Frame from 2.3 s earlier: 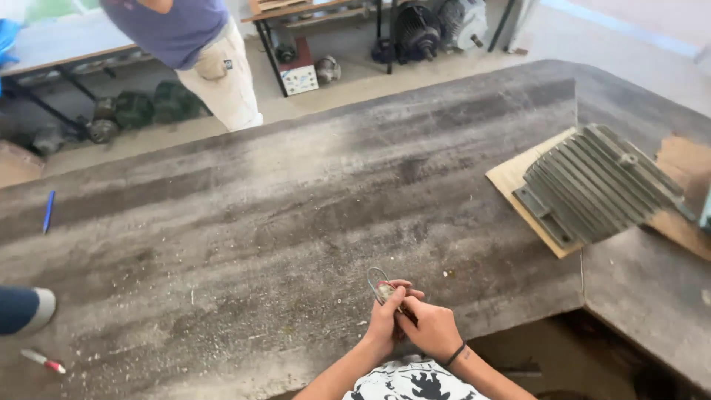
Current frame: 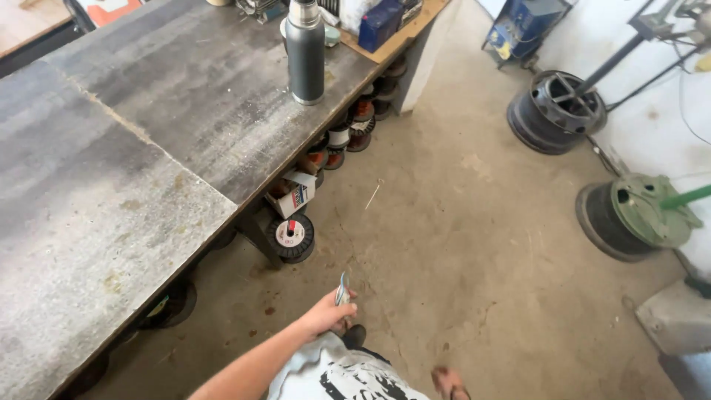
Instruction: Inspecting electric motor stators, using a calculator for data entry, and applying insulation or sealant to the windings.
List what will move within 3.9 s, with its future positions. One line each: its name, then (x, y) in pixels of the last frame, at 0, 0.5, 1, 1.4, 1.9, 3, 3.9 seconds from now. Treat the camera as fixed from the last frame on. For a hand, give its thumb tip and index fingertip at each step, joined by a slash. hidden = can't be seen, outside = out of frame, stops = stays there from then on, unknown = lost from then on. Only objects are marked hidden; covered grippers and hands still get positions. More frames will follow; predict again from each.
taped bundle of red, blue and grey wires: (342, 293) (385, 112) outside outside outside outside outside
left hand: (355, 307)/(355, 298) (398, 117)/(395, 115) outside outside outside outside outside
right hand: (434, 368)/(433, 372) (427, 172)/(426, 172) unknown

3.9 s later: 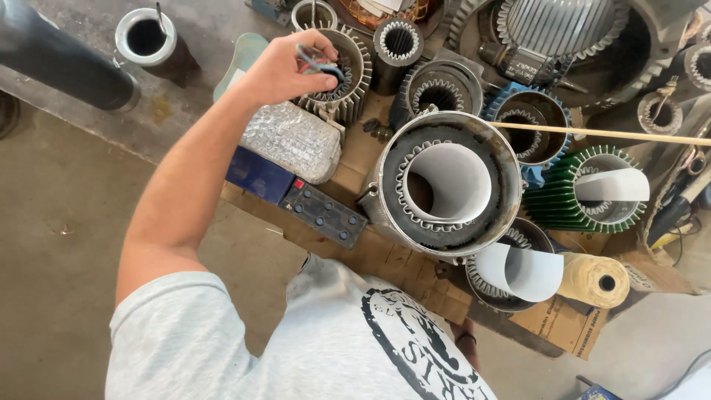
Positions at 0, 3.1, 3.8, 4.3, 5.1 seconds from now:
taped bundle of red, blue and grey wires: (318, 63) (285, 277) (110, 324) (29, 269) (63, 294)
left hand: (333, 79)/(330, 60) (298, 282)/(295, 287) (131, 321)/(141, 309) unknown
right hand: (404, 355)/(411, 340) (352, 279)/(349, 264) (87, 330)/(112, 304) (2, 283)/(31, 270) (81, 288)/(92, 290)

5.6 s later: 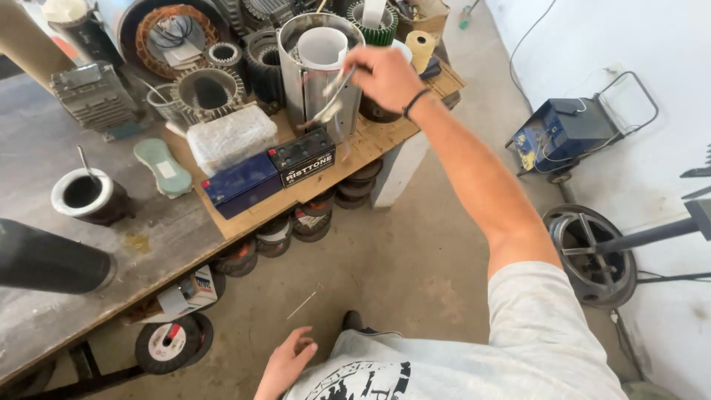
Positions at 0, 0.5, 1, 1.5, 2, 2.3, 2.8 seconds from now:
taped bundle of red, blue and grey wires: (332, 100) (343, 40) outside (341, 11) (339, 21) (312, 14) (330, 22)
left hand: (313, 346)/(310, 331) (331, 267)/(329, 257) (315, 128)/(322, 114) (352, 96)/(345, 88) (372, 105)/(357, 99) (360, 114)/(345, 109) (354, 124)/(340, 117)

